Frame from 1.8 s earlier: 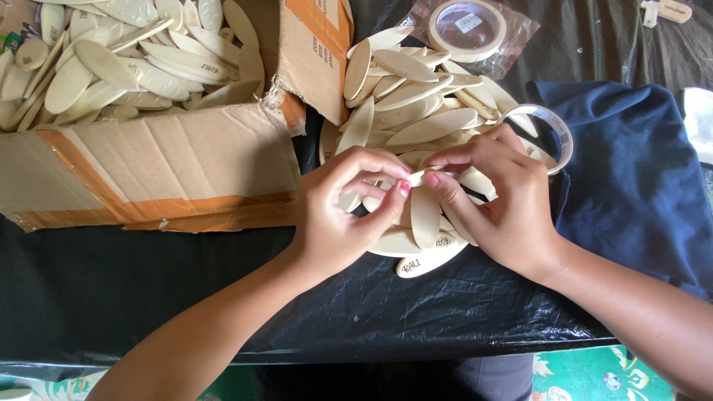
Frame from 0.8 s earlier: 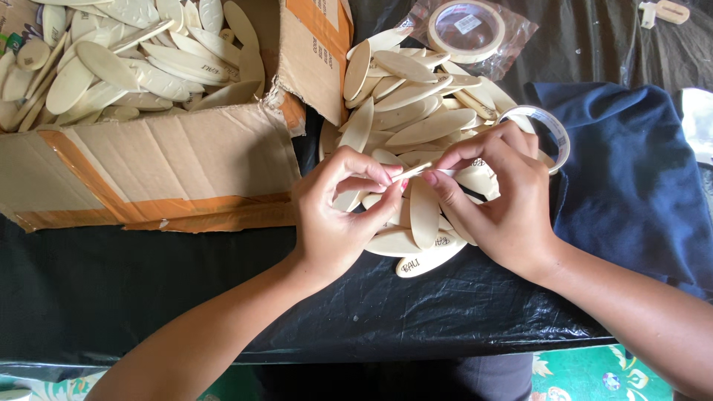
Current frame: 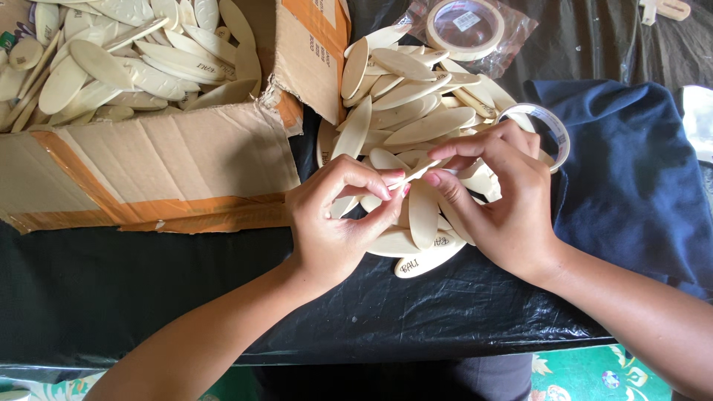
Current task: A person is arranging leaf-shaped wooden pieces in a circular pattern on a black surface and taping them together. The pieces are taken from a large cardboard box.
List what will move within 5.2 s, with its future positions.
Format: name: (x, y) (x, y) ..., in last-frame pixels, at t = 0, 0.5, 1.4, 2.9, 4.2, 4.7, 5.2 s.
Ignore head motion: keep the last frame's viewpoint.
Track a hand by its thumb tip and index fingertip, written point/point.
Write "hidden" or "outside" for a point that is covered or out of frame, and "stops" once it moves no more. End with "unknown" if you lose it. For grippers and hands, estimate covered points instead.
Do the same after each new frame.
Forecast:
thin roll of tape: (531, 138) (531, 138) (529, 139) (524, 147) (519, 149) stops
leaf-shaped wooden piece: (410, 177) (410, 178) (406, 183) (388, 178) (389, 191) (397, 194) (400, 182)
left hand: (404, 188)/(384, 199) (403, 189)/(383, 200) (398, 190)/(391, 196) (394, 181)/(388, 178) (404, 192)/(386, 206) (405, 195)/(391, 210) (410, 188)/(406, 162)
right hand: (427, 172)/(433, 155) (426, 172)/(434, 157) (425, 176)/(431, 166) (422, 174)/(435, 179) (424, 177)/(435, 188) (423, 180)/(455, 162) (421, 179)/(437, 164)

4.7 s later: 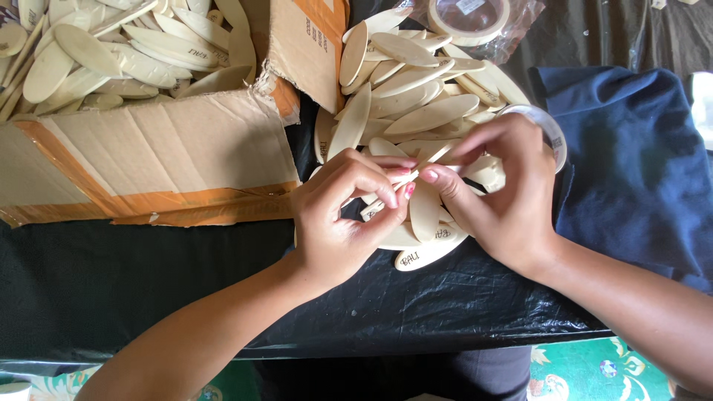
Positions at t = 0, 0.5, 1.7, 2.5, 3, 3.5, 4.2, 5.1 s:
thin roll of tape: (527, 140) (528, 141) (522, 145) (519, 146) (513, 146) (501, 149) stops
leaf-shaped wooden piece: (399, 185) (401, 173) (393, 176) (386, 184) (381, 178) (383, 184) (397, 186) (402, 190)
left hand: (407, 187)/(393, 203) (413, 179)/(408, 152) (407, 180)/(406, 170) (417, 188)/(405, 181) (408, 179)/(387, 180) (409, 184)/(390, 192) (418, 192)/(390, 213) (418, 196)/(389, 222)
right hand: (426, 170)/(459, 152) (424, 169)/(440, 154) (430, 162)/(452, 150) (423, 176)/(426, 173) (431, 167)/(439, 167) (428, 177)/(444, 166) (431, 175)/(444, 172) (429, 181)/(445, 178)

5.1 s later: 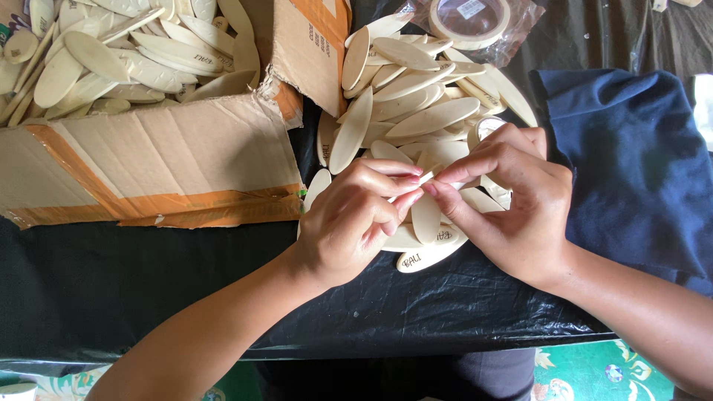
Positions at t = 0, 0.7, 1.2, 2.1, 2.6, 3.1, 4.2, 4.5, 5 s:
thin roll of tape: (501, 153) (501, 155) (503, 156) (501, 158) (498, 156) (495, 153) (491, 161) (486, 164) (484, 171)
leaf-shaped wooden piece: (401, 192) (406, 189) (399, 184) (394, 175) (400, 180) (401, 188) stops
left hand: (417, 198)/(388, 224) (416, 199)/(389, 224) (415, 186)/(416, 172) (395, 179)/(397, 162) (407, 184)/(413, 168) (413, 193)/(420, 179) (413, 190)/(416, 179) stops
right hand: (428, 183)/(444, 180) (426, 187)/(472, 141) (426, 179)/(438, 170) (430, 176)/(435, 160) (430, 178)/(435, 180) (437, 182)/(442, 185) (432, 187)/(437, 191) (432, 189)/(432, 196) (434, 190)/(427, 195)

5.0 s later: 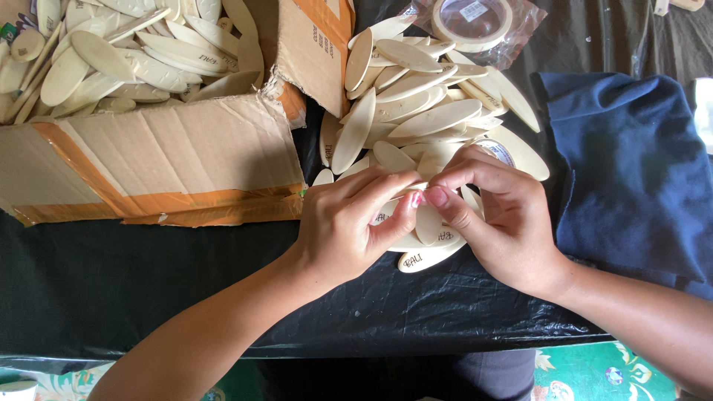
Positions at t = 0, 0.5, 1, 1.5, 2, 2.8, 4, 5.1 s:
leaf-shaped wooden piece: (399, 192) (398, 193) (397, 194) (392, 190) (389, 187) (384, 188) (379, 193) (373, 167)
left hand: (411, 191)/(415, 177) (412, 196)/(413, 182) (428, 212)/(413, 187) (412, 192)/(410, 183) (415, 185)/(412, 178) (412, 189)/(406, 187) (414, 184)/(416, 189) (372, 149)/(387, 167)
right hand: (434, 191)/(428, 196) (429, 190)/(434, 201) (427, 190)/(431, 200) (444, 180)/(427, 190) (437, 184)/(432, 175) (420, 190)/(425, 182) (430, 186)/(428, 180) (417, 207)/(433, 190)

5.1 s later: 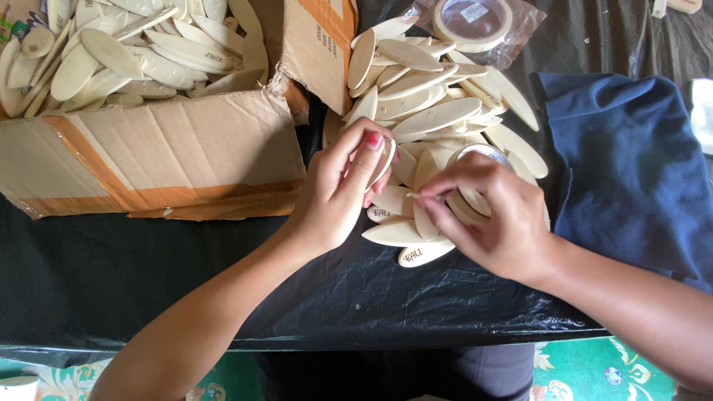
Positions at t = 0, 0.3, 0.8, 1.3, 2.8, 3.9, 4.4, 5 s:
leaf-shaped wooden piece: (379, 162) (370, 164) (354, 171) (341, 176) (430, 130) (420, 143) (414, 149) (411, 175)
left hand: (379, 143)/(392, 162) (400, 159)/(400, 159) (406, 183)/(380, 177) (370, 169)/(362, 186) (404, 173)/(416, 121) (401, 161)/(402, 133) (408, 166)/(409, 149) (419, 182)/(423, 166)
right hand: (422, 201)/(437, 184) (432, 180)/(455, 157) (431, 182)/(450, 160) (428, 185)/(447, 164) (455, 151)/(454, 147) (445, 162)/(450, 151) (445, 159)/(447, 152) (434, 176)/(454, 155)

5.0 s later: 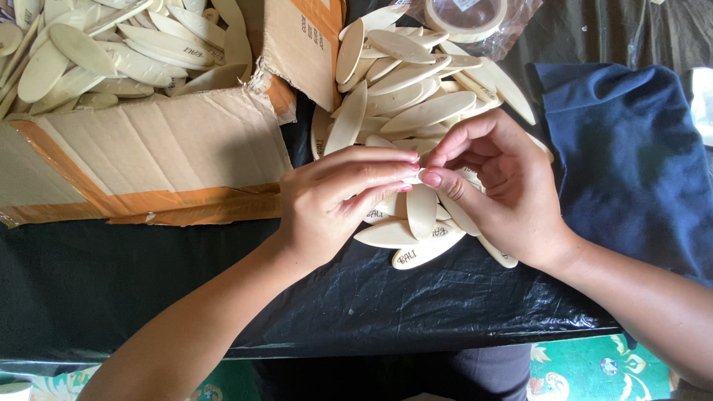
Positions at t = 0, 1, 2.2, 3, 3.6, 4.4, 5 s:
leaf-shaped wooden piece: (401, 176) (402, 172) (401, 173) (405, 168) (397, 165) (410, 147) (415, 159)
left hand: (410, 183)/(414, 167) (403, 176)/(415, 164) (397, 175)/(417, 163) (401, 178)/(420, 171) (394, 168)/(389, 172) (382, 160)/(397, 152) (394, 173)/(399, 152)
right hand: (426, 176)/(446, 154) (423, 177)/(435, 162) (422, 177)/(436, 160) (423, 181)/(437, 160) (408, 193)/(424, 159) (428, 167)/(427, 172) (411, 172)/(429, 174)

